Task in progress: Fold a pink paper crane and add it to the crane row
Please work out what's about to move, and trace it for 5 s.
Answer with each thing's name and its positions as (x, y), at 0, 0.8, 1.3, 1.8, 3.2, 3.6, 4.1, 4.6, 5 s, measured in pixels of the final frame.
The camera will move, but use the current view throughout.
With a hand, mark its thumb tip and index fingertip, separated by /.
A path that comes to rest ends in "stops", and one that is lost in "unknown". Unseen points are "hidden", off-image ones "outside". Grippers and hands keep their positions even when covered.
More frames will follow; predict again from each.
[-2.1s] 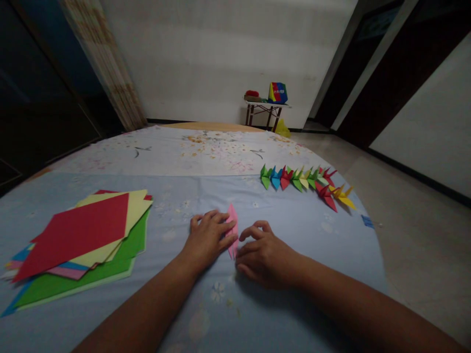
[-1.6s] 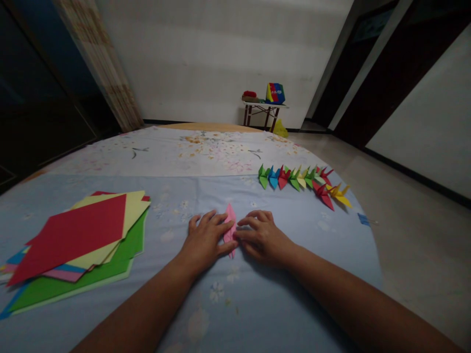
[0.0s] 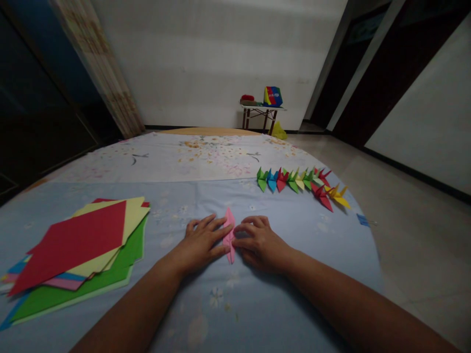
pink folded paper crane: (230, 235) (229, 234) (230, 231) (229, 232) (230, 222) (224, 221) (222, 222) (223, 223) (231, 228)
left hand: (227, 247)/(234, 226) (226, 241)/(231, 224) (226, 236)/(225, 217) (224, 229)/(225, 224) (227, 215)/(232, 223) (226, 217)/(224, 224) (225, 219)/(228, 215) (228, 220)/(230, 217) (231, 221)/(233, 227)
right hand: (242, 253)/(232, 248) (232, 234)/(230, 229) (235, 227)/(231, 220) (229, 226)/(233, 225) (234, 223)/(231, 225) (236, 230)/(225, 226) (228, 237)/(226, 234) (231, 228)/(229, 228) (238, 217)/(236, 219)

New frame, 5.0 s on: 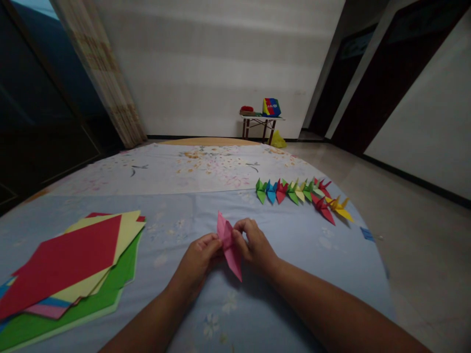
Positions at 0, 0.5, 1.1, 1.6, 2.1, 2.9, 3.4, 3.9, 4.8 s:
pink folded paper crane: (228, 246) (233, 251) (230, 246) (225, 243) (227, 245) (224, 246) (228, 262) (230, 265) (231, 266)
left hand: (228, 239)/(230, 245) (231, 243)/(233, 251) (234, 244)/(233, 246) (229, 238)/(232, 240) (229, 240)/(229, 246) (224, 234)/(228, 234) (232, 243)/(236, 233) (235, 244)/(238, 233) (238, 247)/(241, 238)
right hand: (236, 234)/(234, 236) (235, 232)/(234, 235) (236, 226)/(235, 229) (228, 237)/(228, 238) (228, 238)/(228, 239) (227, 241)/(227, 243) (235, 224)/(232, 226) (231, 227)/(233, 228) (236, 228)/(235, 231)

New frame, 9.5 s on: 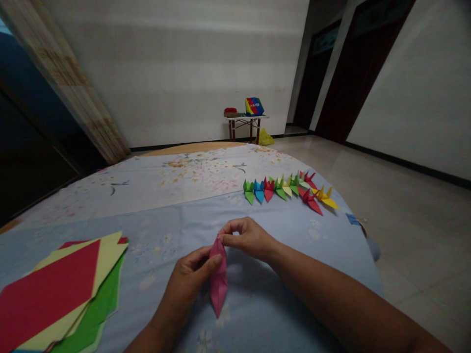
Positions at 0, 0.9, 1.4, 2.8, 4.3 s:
pink folded paper crane: (219, 276) (214, 284) (215, 275) (213, 251) (210, 247)
left hand: (222, 256)/(224, 245) (221, 253)/(224, 249) (218, 251)/(222, 244) (208, 242)/(207, 244) (210, 244)/(216, 240)
right hand: (217, 239)/(219, 243) (217, 241)/(218, 245) (221, 223)/(215, 235) (210, 248)/(207, 243) (216, 252)/(214, 249)

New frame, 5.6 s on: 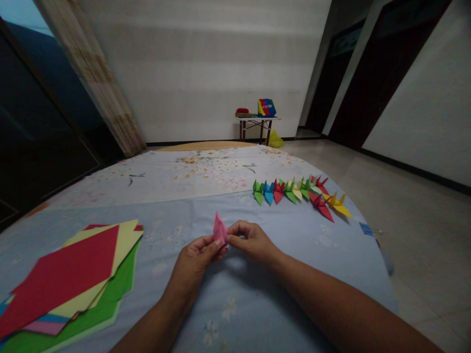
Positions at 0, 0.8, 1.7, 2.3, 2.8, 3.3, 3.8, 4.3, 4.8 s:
pink folded paper crane: (220, 231) (219, 236) (221, 237) (219, 240) (219, 240) (218, 242) (224, 252) (229, 241) (229, 242)
left hand: (224, 241)/(225, 239) (221, 240)/(221, 236) (221, 239)/(222, 234) (220, 240)/(221, 238) (219, 241)/(218, 239) (218, 238)/(213, 231) (227, 245)/(221, 236) (234, 250)/(234, 250) (231, 245)/(234, 254)
right hand: (225, 238)/(226, 238) (224, 245)/(225, 244) (225, 237)/(227, 242) (224, 243)/(226, 247) (224, 244)/(227, 247) (220, 246)/(225, 240) (226, 239)/(227, 241) (232, 227)/(234, 232) (230, 229)/(234, 232)

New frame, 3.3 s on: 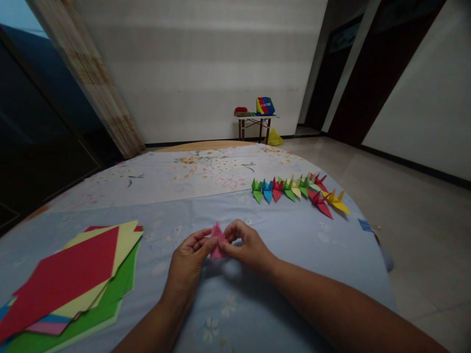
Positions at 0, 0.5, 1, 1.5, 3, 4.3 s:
pink folded paper crane: (217, 241) (223, 251) (228, 240) (228, 241) (217, 235) (216, 239)
left hand: (217, 238)/(212, 230) (225, 244)/(220, 235) (232, 249)/(233, 249) (229, 244)/(233, 253) (220, 239)/(224, 239) (222, 243)/(225, 243)
right hand: (219, 245)/(224, 239) (224, 238)/(225, 240) (230, 227)/(233, 231) (229, 228)/(232, 231) (224, 235)/(223, 236) (223, 240)/(221, 241)

